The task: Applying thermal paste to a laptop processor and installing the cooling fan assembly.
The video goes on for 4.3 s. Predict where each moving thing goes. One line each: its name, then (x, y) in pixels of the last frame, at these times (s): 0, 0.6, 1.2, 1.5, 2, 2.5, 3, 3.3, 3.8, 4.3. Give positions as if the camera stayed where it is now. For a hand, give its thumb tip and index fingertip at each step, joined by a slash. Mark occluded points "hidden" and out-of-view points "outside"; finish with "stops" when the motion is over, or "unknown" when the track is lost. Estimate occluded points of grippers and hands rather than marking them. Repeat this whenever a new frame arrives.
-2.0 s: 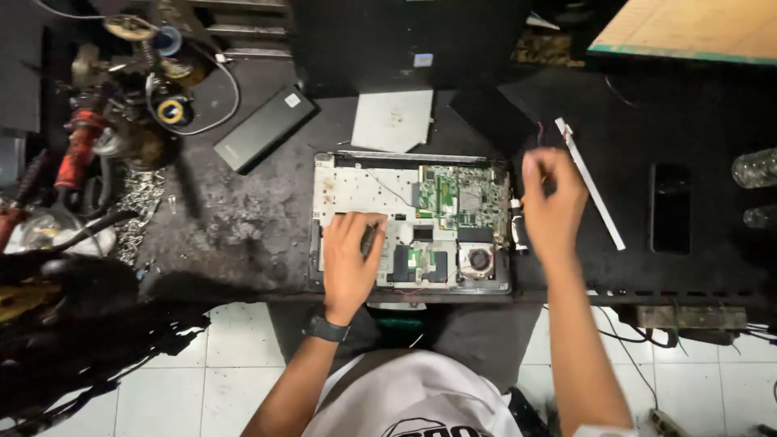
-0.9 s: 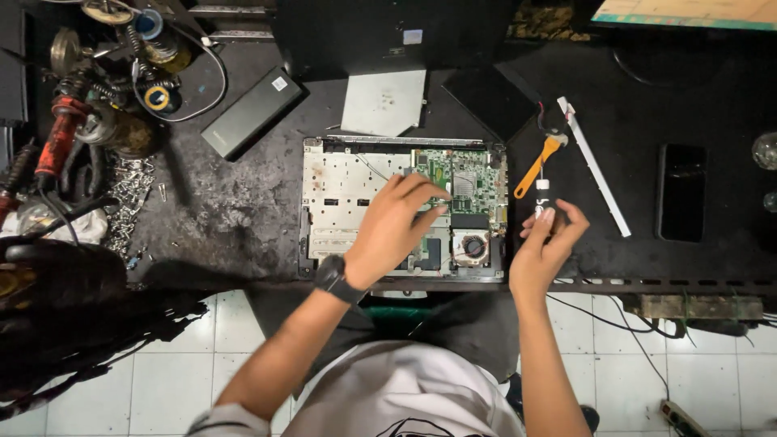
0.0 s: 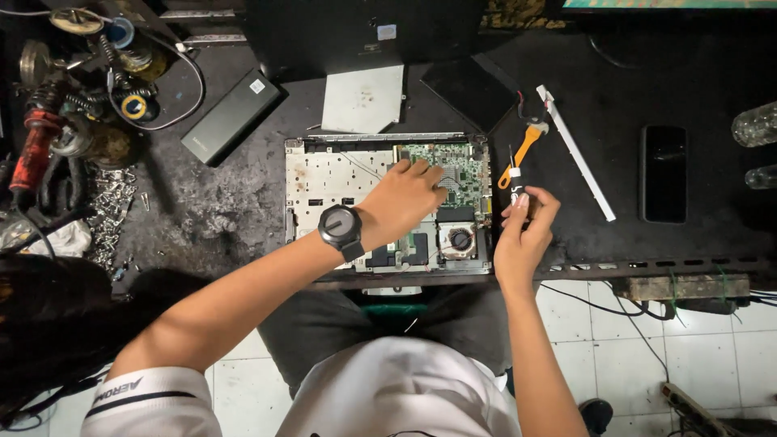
black and white screwdriver: (516, 191) (516, 189) (513, 190) (512, 189) (508, 189) (504, 190) (505, 192) (507, 192) (553, 227) (532, 229)
thin black antenna wire: (363, 166) (366, 167) (317, 166) (290, 166) (239, 166) (237, 226) (255, 224) stops
left hand: (432, 209)/(430, 199) (425, 199)/(421, 202) (435, 197)/(425, 201) (419, 196)/(418, 194) (176, 153)/(171, 157) (177, 257)/(170, 249) (246, 254)/(249, 243) (293, 225)/(283, 218) (360, 235)/(370, 221) (362, 231)/(371, 220)
right hand: (529, 199)/(528, 192) (527, 199)/(527, 192) (527, 200)/(525, 194) (526, 199)/(524, 192) (521, 199)/(521, 192) (520, 200)/(519, 194) (522, 202)/(522, 192) (524, 201)/(520, 192) (539, 220)/(553, 218) (539, 231)/(583, 213)

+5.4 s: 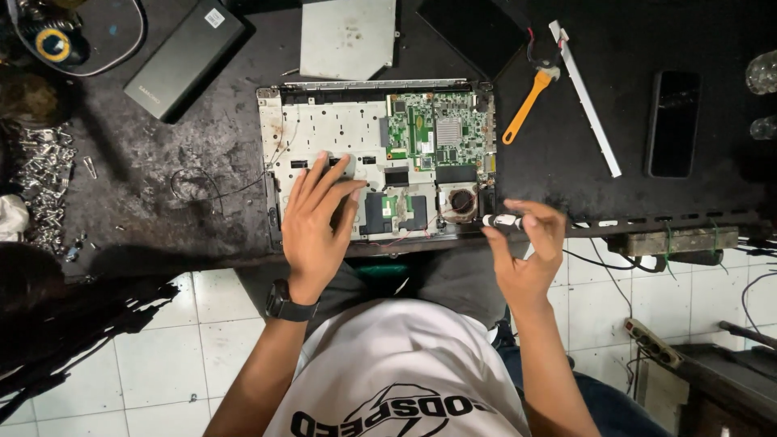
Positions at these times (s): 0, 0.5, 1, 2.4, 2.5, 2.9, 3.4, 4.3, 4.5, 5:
black and white screwdriver: (506, 222) (502, 222) (514, 225) (508, 228) (510, 226) (505, 227) (509, 226) (433, 192) (426, 192) (560, 175)
left hand: (356, 198)/(365, 185) (356, 195)/(364, 185) (356, 193)/(364, 183) (355, 200)/(364, 187) (356, 200)/(365, 187) (356, 199)/(364, 188) (357, 199)/(365, 189) (380, 221)/(372, 206) (371, 213)/(368, 209) (359, 193)/(357, 192)
right hand: (490, 224)/(531, 211) (491, 225)/(525, 213) (491, 231)/(552, 224) (483, 228)/(532, 219) (491, 229)/(537, 218) (485, 229)/(531, 218) (486, 230)/(535, 219) (413, 201)/(481, 171) (403, 201)/(472, 165) (548, 174)/(619, 172)

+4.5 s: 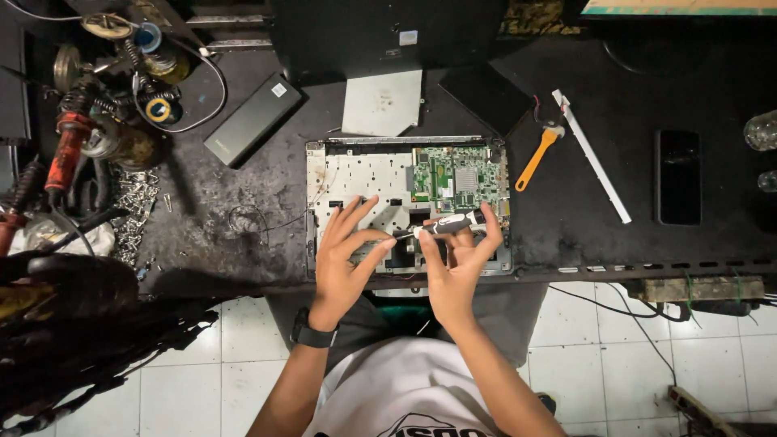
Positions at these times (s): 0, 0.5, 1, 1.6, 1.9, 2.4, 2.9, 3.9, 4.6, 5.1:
black and white screwdriver: (444, 226) (567, 217) (569, 216) (571, 216) (524, 249) (512, 264) (506, 253) (480, 259) (482, 264) (488, 265)
left hand: (395, 243)/(393, 240) (387, 225)/(385, 224) (385, 118)/(383, 112) (388, 221)/(389, 201) (384, 217)/(386, 205) stops
right hand: (424, 233)/(484, 204) (557, 216)/(621, 214) (550, 216)/(616, 210) (562, 222)/(621, 226) (503, 246)/(569, 235) (491, 269)/(553, 259) (483, 256)/(538, 243) (460, 261)/(495, 247) (461, 266)/(508, 253) (471, 266)/(515, 260)

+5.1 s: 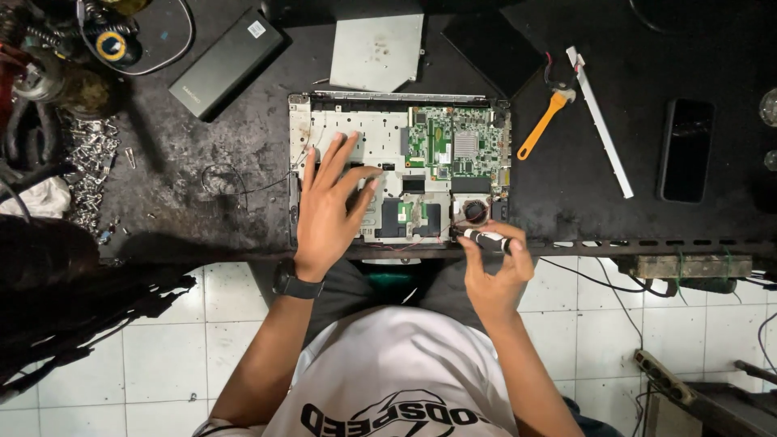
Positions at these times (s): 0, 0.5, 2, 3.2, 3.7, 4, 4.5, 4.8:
black and white screwdriver: (486, 239) (484, 239) (442, 184) (564, 184) (579, 183) (574, 183) (545, 193) (547, 189)
black wired speaker bars: hidden hidden hidden (345, 191) (340, 184) (340, 174) (393, 197) (408, 211)
left hand: (375, 184)/(380, 175) (376, 184)/(381, 176) (380, 200)/(381, 195) (370, 78)/(372, 55) (330, 172)/(338, 153) (340, 176)/(336, 165) (397, 204)/(401, 191) (411, 213)/(415, 203)
right hand: (466, 240)/(516, 235) (465, 237)/(514, 232) (417, 192)/(493, 165) (538, 186)/(614, 180) (567, 181)/(629, 172) (566, 183)/(559, 169) (507, 211)/(509, 199) (511, 205)/(509, 196)

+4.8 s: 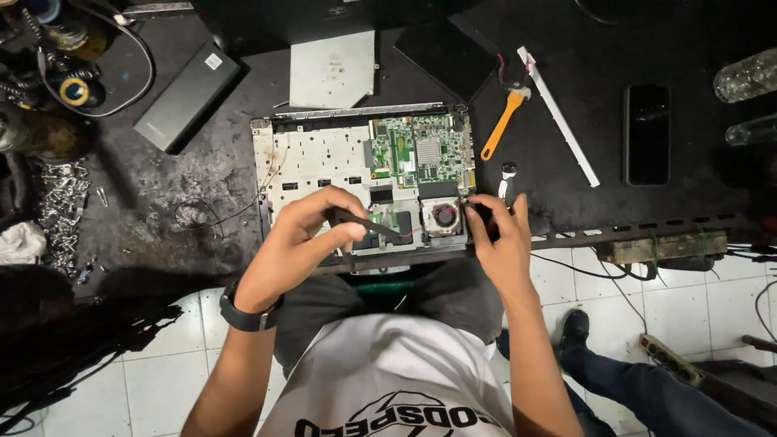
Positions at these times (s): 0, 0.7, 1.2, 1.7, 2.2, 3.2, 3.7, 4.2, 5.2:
black and white screwdriver: (505, 188) (498, 188) (508, 219) (538, 199) (514, 197) (499, 199) (491, 200) (509, 196) (497, 197)
black wired speaker bars: (367, 225) (319, 260) (317, 260) (320, 245) (319, 229) stops
left hand: (362, 227)/(366, 217) (314, 232)/(316, 235) (303, 237)/(307, 239) (307, 225)/(318, 226) (305, 221)/(320, 214) stops
right hand: (473, 207)/(470, 199) (474, 213)/(473, 207) (459, 236)/(478, 220) (517, 201)/(591, 187) (498, 198)/(551, 181) (487, 204)/(522, 186) (479, 204)/(507, 192) (480, 200)/(536, 182) (486, 205)/(523, 190)

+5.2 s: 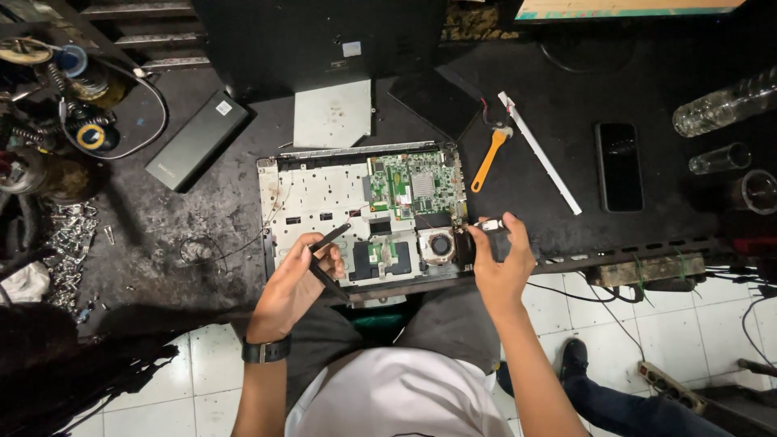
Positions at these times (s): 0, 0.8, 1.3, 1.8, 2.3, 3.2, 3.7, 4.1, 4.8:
black and white screwdriver: (488, 225) (497, 221) (500, 217) (498, 217) (521, 222) (521, 209) (518, 206) (517, 209) (509, 215)
black wired speaker bars: (321, 254) (321, 252) (327, 239) (317, 236) (321, 235) (312, 238) (312, 238) (327, 229) (350, 249)
left hand: (305, 248)/(325, 248) (305, 249)/(326, 246) (318, 239)/(331, 236) (324, 236)/(321, 212) (331, 239)/(331, 225) (339, 152)/(339, 152) (324, 121)/(321, 121) (345, 216)/(335, 207) (365, 241)/(359, 229)
right hand: (478, 232)/(512, 217) (482, 232)/(524, 209) (483, 227)/(522, 198) (477, 227)/(521, 199) (497, 229)/(565, 208) (507, 212)/(564, 198) (504, 213)/(564, 195) (506, 213)/(508, 200) (472, 240)/(478, 224)

